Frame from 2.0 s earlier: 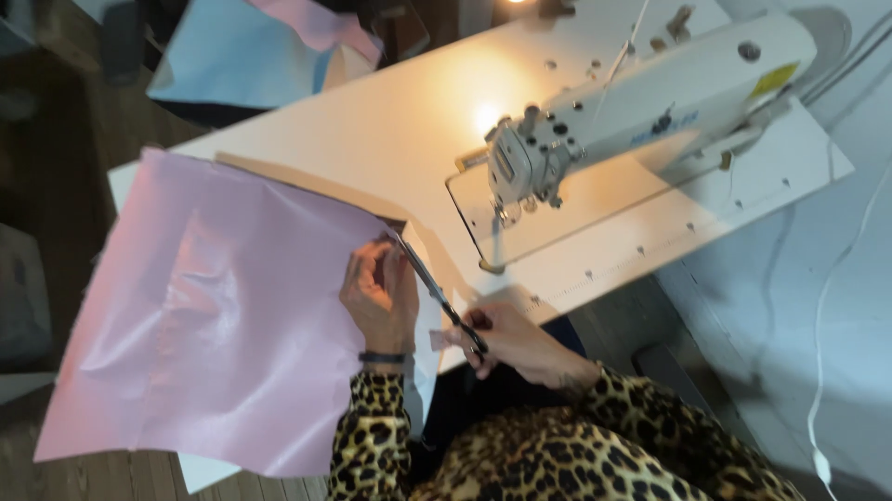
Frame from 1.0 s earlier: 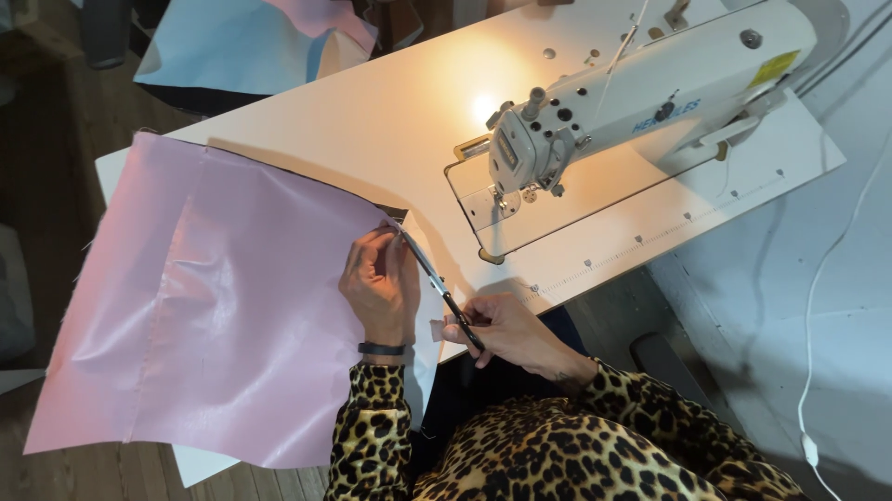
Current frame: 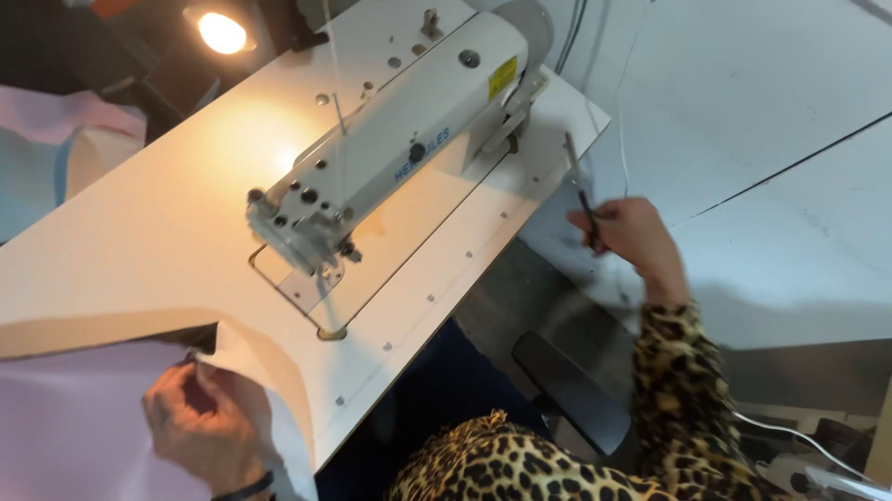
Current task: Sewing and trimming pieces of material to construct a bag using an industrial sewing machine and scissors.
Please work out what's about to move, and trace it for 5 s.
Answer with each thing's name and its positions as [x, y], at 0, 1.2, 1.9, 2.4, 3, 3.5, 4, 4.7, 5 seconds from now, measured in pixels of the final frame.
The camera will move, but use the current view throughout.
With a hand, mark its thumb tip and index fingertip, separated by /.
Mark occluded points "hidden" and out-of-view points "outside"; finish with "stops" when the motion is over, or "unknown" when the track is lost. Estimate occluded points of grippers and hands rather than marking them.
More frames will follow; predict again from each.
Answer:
black-handled scissors: [584, 203] [522, 141] [522, 141] [522, 141] [522, 141] [522, 141] hidden hidden hidden
pink, black and pale blue bag fabric: [98, 424] outside outside outside outside outside outside outside outside
left hand: [203, 366]/[196, 374] [137, 360]/[130, 370] [130, 354]/[146, 363] [104, 379]/[113, 350] outside outside outside outside outside
right hand: [573, 215]/[588, 232] [179, 356]/[177, 349] [167, 356]/[154, 347] [162, 352]/[154, 342] [90, 394]/[64, 367] outside outside outside outside

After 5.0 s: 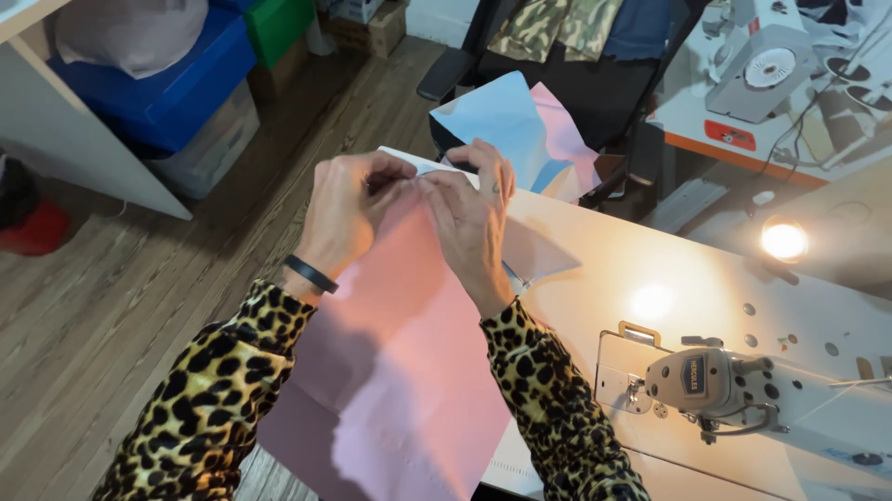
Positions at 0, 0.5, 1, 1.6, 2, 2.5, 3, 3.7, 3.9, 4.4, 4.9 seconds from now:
pink, black and pale blue bag fabric: [393, 355] [404, 357] [412, 355] [419, 342] [410, 343] [438, 331] [423, 336] [425, 354] [434, 359] [447, 367] [423, 377]
left hand: [408, 186]/[408, 173] [415, 192]/[419, 172] [406, 203]/[421, 188] [403, 191]/[395, 181] [389, 179]/[385, 165] [376, 183]/[373, 177] [395, 221]/[388, 199] [390, 263]/[385, 255] [378, 267]/[373, 262] [369, 271]/[366, 261] [345, 279]/[352, 270]
right hand: [422, 191]/[427, 181] [438, 192]/[425, 183] [440, 202]/[442, 190] [442, 205]/[440, 183] [426, 199]/[436, 190] [438, 196]/[441, 181] [430, 227]/[438, 215] [444, 254]/[444, 236] [429, 279]/[443, 253] [426, 278]/[438, 261] [404, 285]/[407, 279]

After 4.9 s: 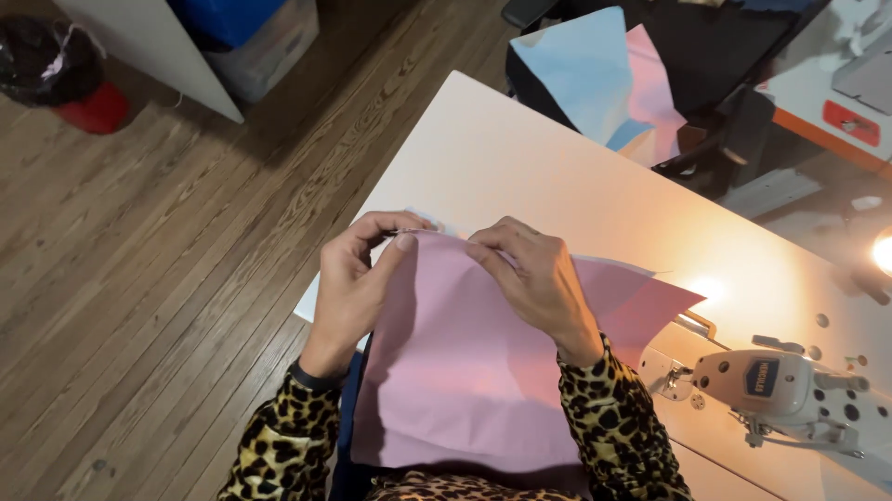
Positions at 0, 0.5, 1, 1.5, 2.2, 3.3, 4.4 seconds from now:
pink, black and pale blue bag fabric: [481, 355] [491, 366] [494, 371] [490, 379] [298, 297] [485, 347] [519, 354]
left hand: [412, 239]/[419, 230] [401, 255]/[403, 250] [387, 256]/[384, 247] [390, 260]/[393, 251] [435, 132]/[419, 109] [647, 362]/[656, 350] [665, 355]/[667, 341]
right hand: [472, 253]/[476, 247] [468, 285]/[477, 268] [481, 266]/[490, 261] [481, 262]/[487, 259] [434, 237]/[416, 226] [614, 422]/[637, 404] [635, 421]/[654, 401]

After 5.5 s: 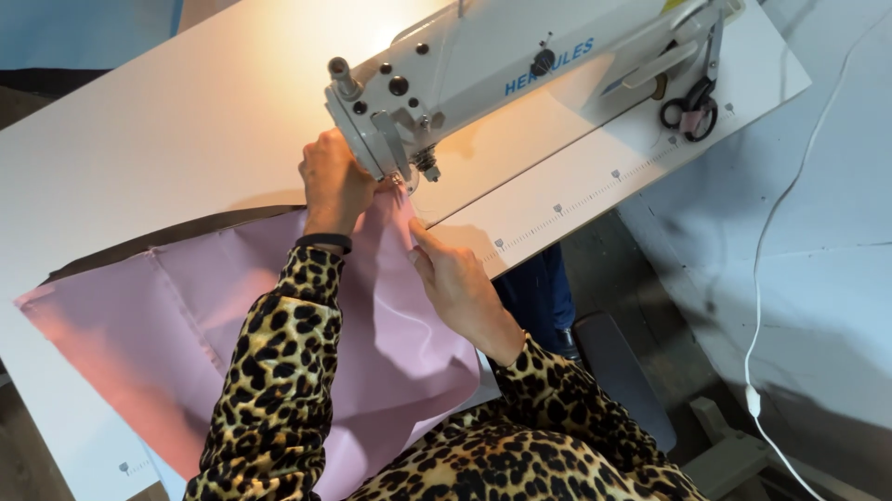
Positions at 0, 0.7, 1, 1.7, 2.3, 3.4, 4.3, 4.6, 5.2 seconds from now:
pink, black and pale blue bag fabric: [258, 355] [264, 339] [268, 344] [267, 338] [280, 348] [288, 353] [264, 327] [268, 332] [267, 334]
left hand: [381, 158]/[369, 148] [397, 228]/[391, 186] [402, 241]/[401, 198] [401, 230]/[405, 199] [403, 222]/[400, 192] [405, 230]/[407, 200] [408, 229]/[392, 183] [399, 233]/[397, 191] [400, 229]/[396, 191]
right hand: [410, 255]/[409, 222] [417, 257]/[417, 219] [425, 274]/[440, 248] [440, 302]/[444, 310] [453, 312]/[451, 321] [464, 307]/[471, 323] [451, 328]/[458, 341] [458, 334]/[469, 356] [470, 335]/[486, 355]

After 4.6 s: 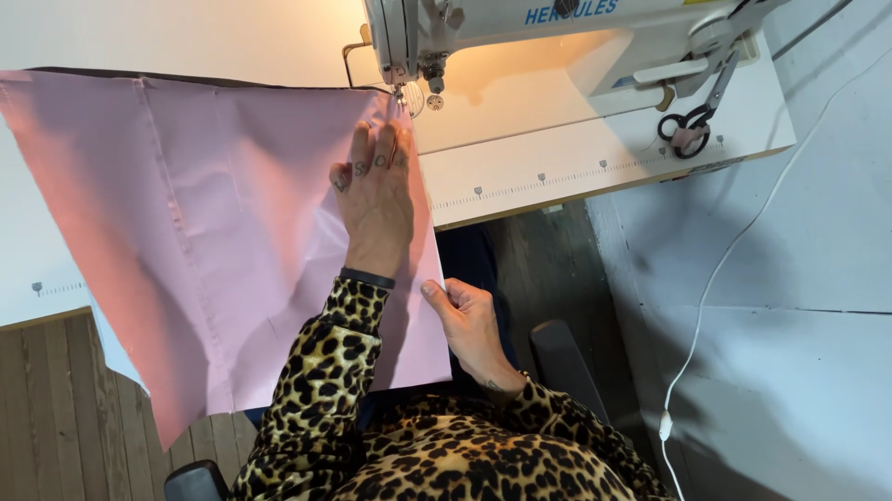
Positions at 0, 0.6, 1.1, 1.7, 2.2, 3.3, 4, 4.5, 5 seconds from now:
pink, black and pale blue bag fabric: [240, 234] [239, 237] [238, 233] [243, 240] [249, 237] [253, 237] [249, 228] [245, 224] [242, 213]
left hand: [394, 176]/[402, 135] [395, 173]/[401, 134] [390, 174]/[400, 134] [395, 176]/[406, 137] [398, 175]/[408, 134] [397, 171]/[406, 129] [405, 171]/[402, 137] [406, 183]/[410, 145] [408, 216]/[412, 175]
right hand: [427, 287]/[432, 312] [438, 292]/[447, 317] [428, 297]/[419, 318] [434, 296]/[428, 322] [437, 296]/[431, 323] [439, 291]/[436, 320] [442, 276]/[443, 304] [444, 262]/[438, 288] [442, 261]/[438, 274]

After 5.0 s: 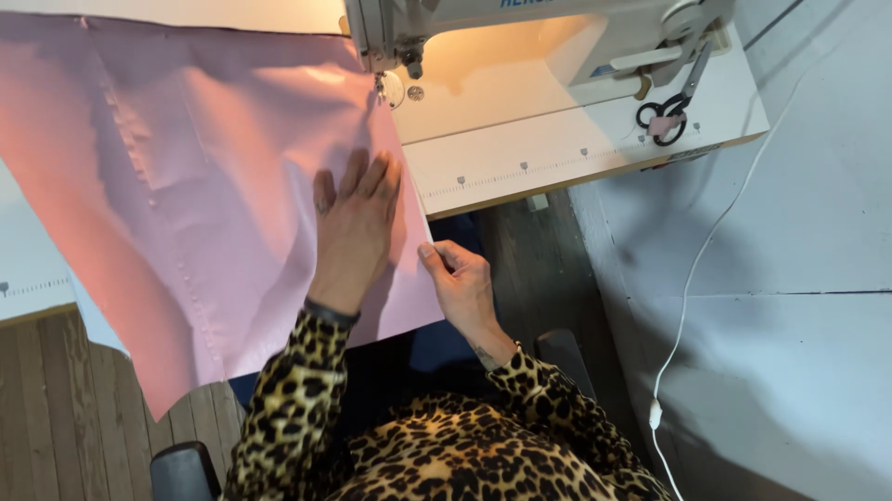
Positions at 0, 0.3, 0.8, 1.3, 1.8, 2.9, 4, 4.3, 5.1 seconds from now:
pink, black and pale blue bag fabric: [223, 195] [229, 190] [225, 187] [226, 189] [221, 191] [203, 165] [163, 81] [159, 59] [186, 87]
left hand: [388, 202]/[392, 162] [394, 220]/[398, 176] [390, 216]/[396, 177] [394, 213]/[399, 174] [390, 210]/[396, 175] [374, 183]/[382, 153] [355, 140]/[360, 126] [359, 142]/[363, 120] [362, 154]/[366, 126]
right hand: [422, 247]/[419, 261] [427, 244]/[419, 255] [430, 255]/[427, 263] [437, 248]/[432, 271] [426, 257]/[421, 260] [413, 230]/[404, 233] [373, 154]/[374, 167] [374, 151]/[375, 166] [392, 191]/[393, 184]

